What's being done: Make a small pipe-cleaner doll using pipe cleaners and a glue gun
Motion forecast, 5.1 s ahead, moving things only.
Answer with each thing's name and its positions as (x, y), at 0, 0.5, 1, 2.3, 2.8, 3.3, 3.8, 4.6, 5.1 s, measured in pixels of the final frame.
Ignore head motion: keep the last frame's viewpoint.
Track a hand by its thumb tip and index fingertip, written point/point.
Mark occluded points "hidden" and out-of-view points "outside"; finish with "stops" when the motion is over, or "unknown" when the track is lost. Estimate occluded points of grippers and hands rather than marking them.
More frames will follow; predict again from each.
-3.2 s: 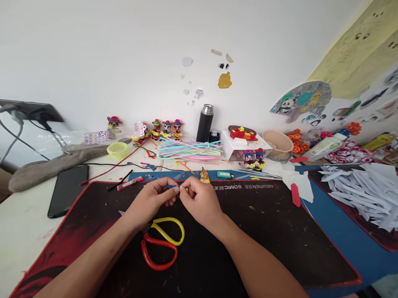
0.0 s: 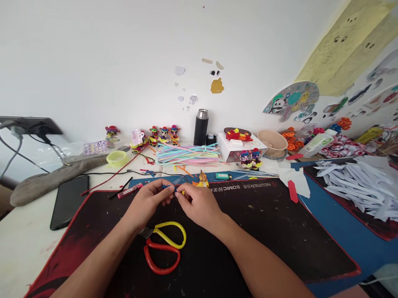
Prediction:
blue pipe cleaner: (175, 189) (175, 188) (173, 187) (175, 188) (176, 187) (184, 179) stops
left hand: (178, 187)/(174, 192) (174, 180)/(176, 188) (165, 174)/(172, 181) (181, 191)/(175, 196) (180, 191)/(174, 196) (173, 183)/(170, 190) (182, 190)/(176, 196) (180, 188)/(174, 197) (180, 187)/(175, 196)

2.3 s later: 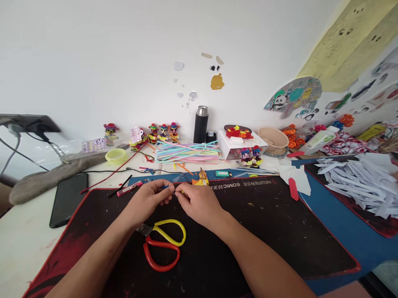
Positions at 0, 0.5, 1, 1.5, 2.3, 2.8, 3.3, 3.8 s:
blue pipe cleaner: (175, 185) (175, 185) (183, 177) stops
left hand: (180, 189)/(175, 194) (180, 189)/(174, 194) (172, 181)/(169, 188) (181, 188)/(176, 194) (179, 186)/(173, 195) (180, 185)/(174, 194) (178, 189)/(174, 195) (179, 189)/(175, 195)

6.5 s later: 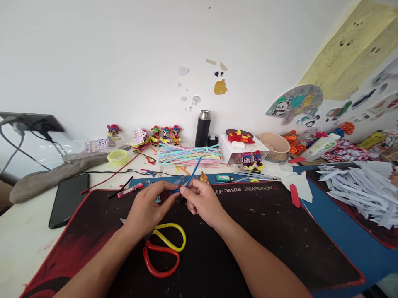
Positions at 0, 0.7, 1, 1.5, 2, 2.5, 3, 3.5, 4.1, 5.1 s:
blue pipe cleaner: (189, 180) (189, 180) (190, 179) (192, 178) (191, 179) (189, 179) (187, 180) (182, 181) (180, 186) (178, 189)

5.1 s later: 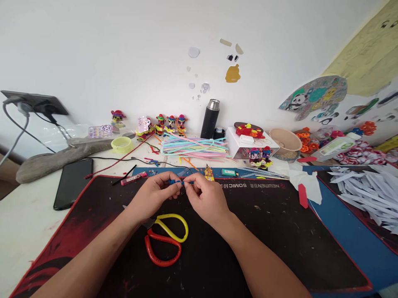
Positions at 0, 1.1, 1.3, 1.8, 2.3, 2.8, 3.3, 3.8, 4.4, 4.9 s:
left hand: (187, 186)/(181, 187) (183, 179)/(178, 183) (184, 180)/(179, 184) (185, 178)/(181, 182) (176, 169)/(176, 180) (173, 166)/(175, 176) (175, 170)/(175, 180) (179, 173)/(176, 182) (170, 165)/(173, 172) (184, 189)/(183, 174)

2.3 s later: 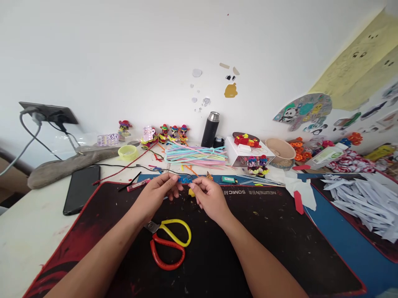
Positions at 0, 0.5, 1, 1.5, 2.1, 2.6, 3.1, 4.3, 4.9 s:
blue pipe cleaner: (185, 180) (183, 181) (183, 181) (183, 182) (182, 182) (181, 185) (184, 187) stops
left hand: (182, 176)/(181, 186) (179, 173)/(180, 182) (181, 176)/(179, 186) (184, 179)/(181, 188) (177, 171)/(177, 178) (188, 194)/(187, 181) (186, 183)/(184, 185) (184, 191)/(184, 192) (182, 191)/(182, 194)
right hand: (190, 184)/(190, 189) (190, 183)/(190, 187) (190, 183)/(189, 186) (188, 185)/(188, 188) (188, 186)/(187, 190) (188, 188)/(186, 191) (187, 189)/(185, 193) stops

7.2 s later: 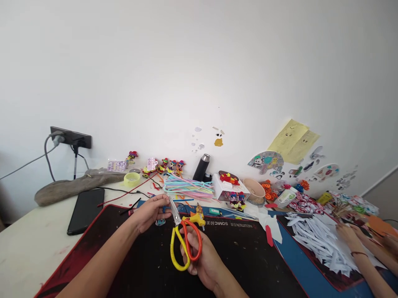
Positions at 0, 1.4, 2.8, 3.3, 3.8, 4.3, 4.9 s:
red and yellow handled scissors: (183, 233) (180, 236) (186, 241) (186, 248) (163, 268) stops
left hand: (174, 201)/(167, 202) (174, 199)/(170, 201) (177, 211)/(177, 215) (179, 199)/(174, 202) (179, 201)/(176, 198) (182, 207)/(177, 205) (182, 203)/(179, 203)
right hand: (188, 231)/(179, 232) (178, 225)/(170, 229) (175, 226)/(176, 236) (174, 239)/(175, 247) (157, 277)/(160, 266) (189, 203)/(185, 211) (185, 203)/(183, 211)

